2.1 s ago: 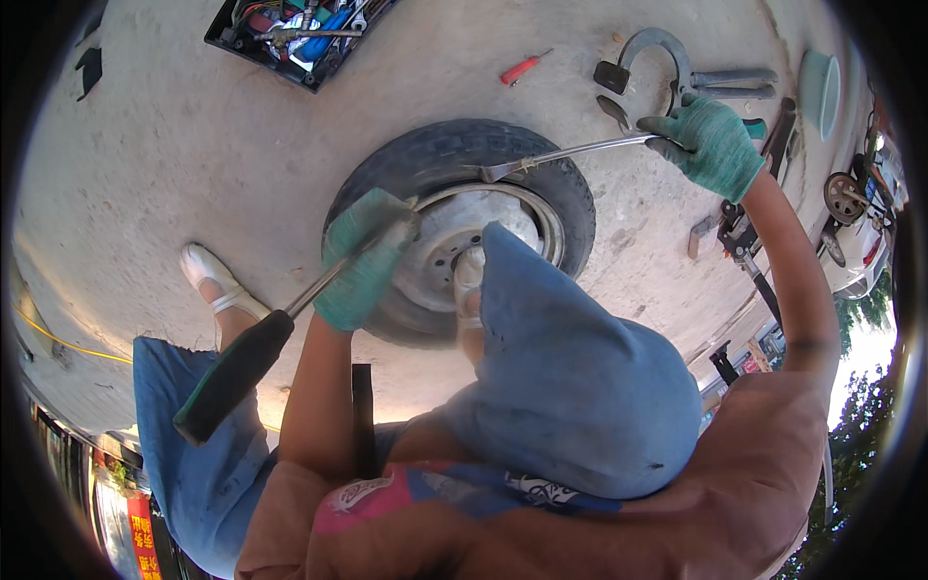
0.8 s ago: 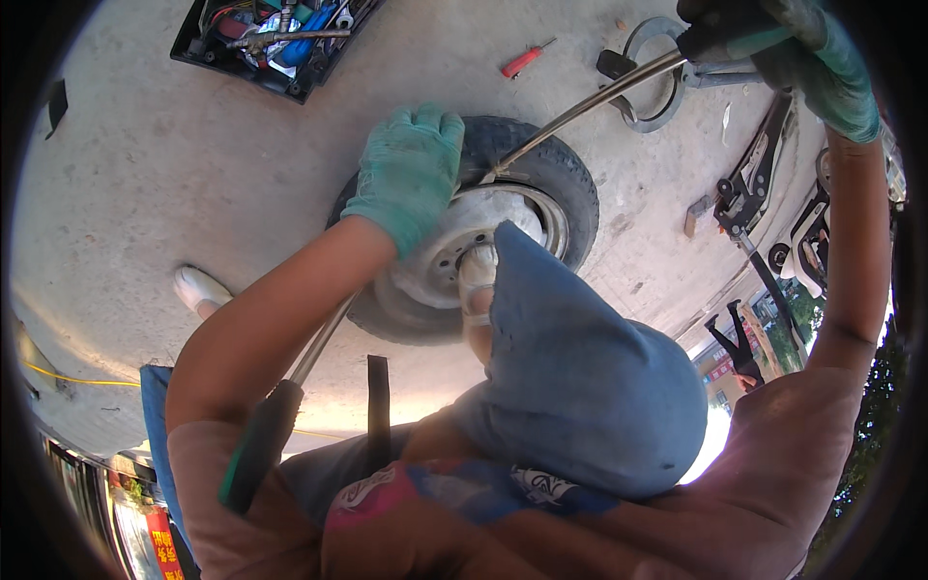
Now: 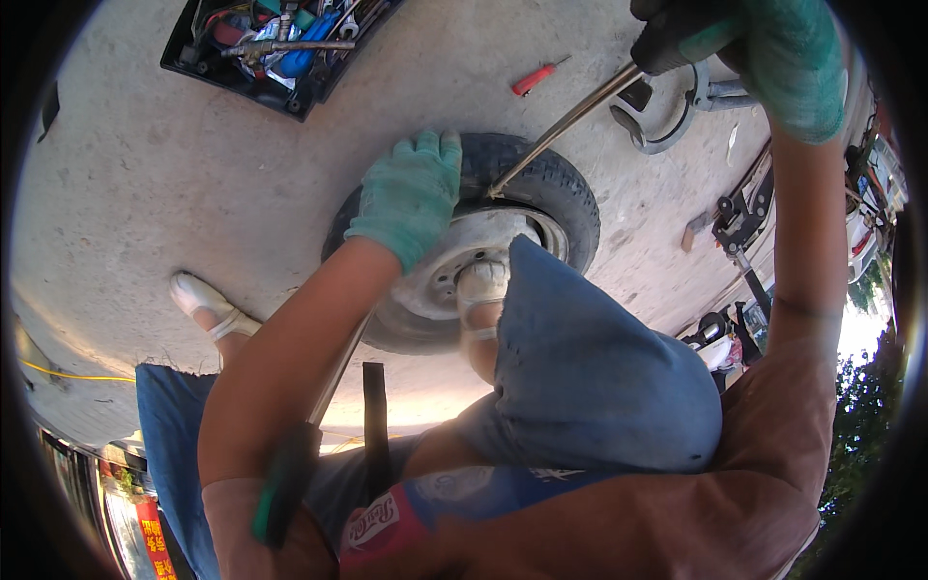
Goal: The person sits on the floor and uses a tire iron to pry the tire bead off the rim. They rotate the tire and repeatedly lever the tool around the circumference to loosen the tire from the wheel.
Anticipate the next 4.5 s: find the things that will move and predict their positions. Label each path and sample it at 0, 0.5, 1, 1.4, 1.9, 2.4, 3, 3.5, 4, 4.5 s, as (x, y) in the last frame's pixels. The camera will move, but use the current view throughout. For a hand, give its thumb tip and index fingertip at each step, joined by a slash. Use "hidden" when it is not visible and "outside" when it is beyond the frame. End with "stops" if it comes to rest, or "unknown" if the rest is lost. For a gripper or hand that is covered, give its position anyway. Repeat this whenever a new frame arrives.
tire iron with black and green handle: (332, 383) (332, 383) (332, 383) (338, 378) (379, 378) (397, 351) (402, 372) hidden hidden hidden
tire iron with black and green handle: (599, 97) (644, 234) (647, 279) (646, 286) (652, 301) (667, 322) (660, 310) (645, 305) (584, 309) hidden
left hand: (448, 195)/(442, 136) (453, 199)/(447, 139) (440, 157)/(422, 127) (183, 571)/(304, 557) outside outside/(379, 577) outside/(440, 564) outside/(478, 502) (476, 301)/(481, 289) (446, 199)/(461, 218)
right hand: outside (795, 279)/(771, 271) (797, 383)/(759, 360) (778, 382)/(748, 357) (768, 383)/(738, 360) (736, 385)/(722, 368) (724, 368)/(718, 359) (691, 331)/(710, 331) (564, 318)/(559, 312) (475, 295)/(464, 277)

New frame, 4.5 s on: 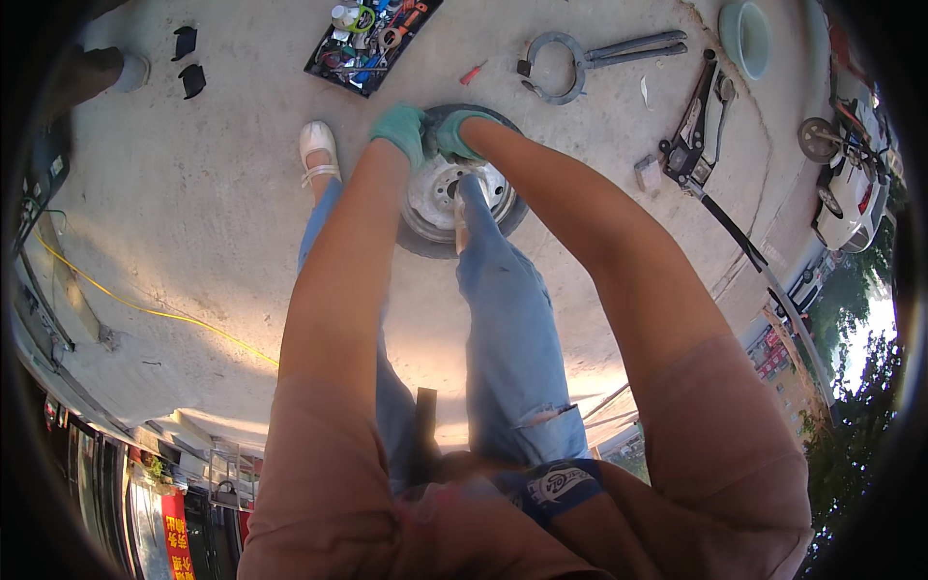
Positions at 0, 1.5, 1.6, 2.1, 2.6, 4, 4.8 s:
tire iron with black and green handle: hidden (413, 179) (413, 181) (414, 176) (419, 176) (385, 154) (408, 151)
tire iron with black and green handle: hidden (487, 127) (471, 133) (416, 39) (468, 103) (448, 93) (461, 98)
left hand: (421, 113)/(426, 116) (423, 190)/(425, 184) (422, 191)/(423, 185) (430, 184)/(430, 180) (435, 174)/(443, 171) (353, 131)/(359, 128) (382, 151)/(390, 158)
right hand: (439, 155)/(437, 156) (517, 144)/(521, 144) (498, 141)/(499, 140) (459, 37)/(462, 42) (492, 90)/(491, 96) (456, 75)/(463, 77) (473, 85)/(478, 89)

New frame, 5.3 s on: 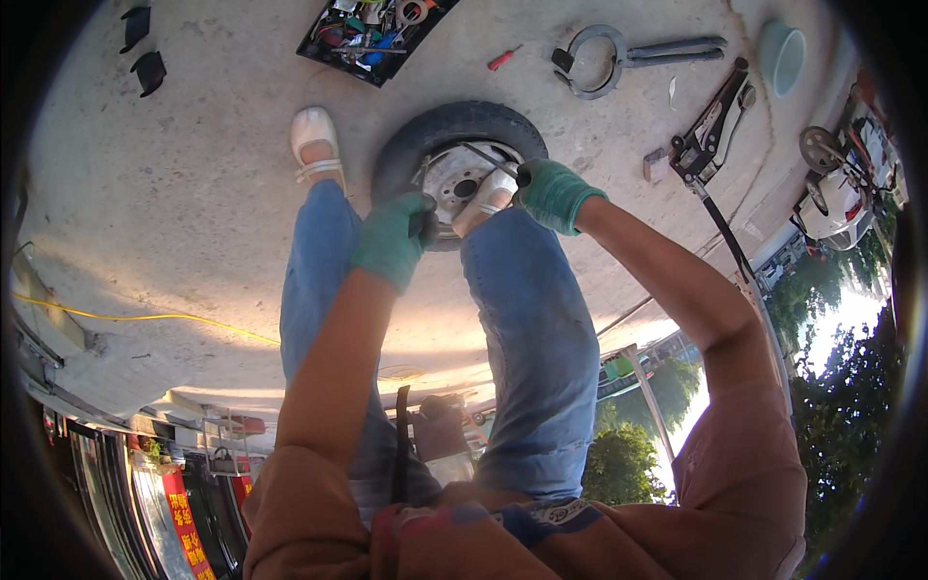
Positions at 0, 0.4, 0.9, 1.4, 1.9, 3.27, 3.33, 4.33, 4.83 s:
tire iron with black and green handle: (422, 183) (435, 190) (399, 183) (407, 173) (433, 181) (376, 158) (375, 159) (349, 163) (347, 160)
tire iron with black and green handle: (500, 165) (479, 180) (500, 177) (486, 186) (459, 178) (555, 121) (549, 113) (503, 77) (503, 77)
left hand: (420, 197)/(419, 196) (441, 203)/(441, 201) (382, 183)/(380, 178) (380, 169)/(381, 167) (436, 194)/(435, 193) (345, 140)/(342, 144) (344, 138)/(334, 143) (324, 167)/(327, 170) (368, 288)/(362, 270)
right hand: (517, 197)/(521, 192) (477, 227)/(488, 214) (494, 228)/(505, 217) (512, 241)/(508, 227) (446, 229)/(457, 225) (591, 116)/(595, 106) (580, 105)/(585, 88) (571, 38)/(570, 35) (497, 351)/(492, 346)

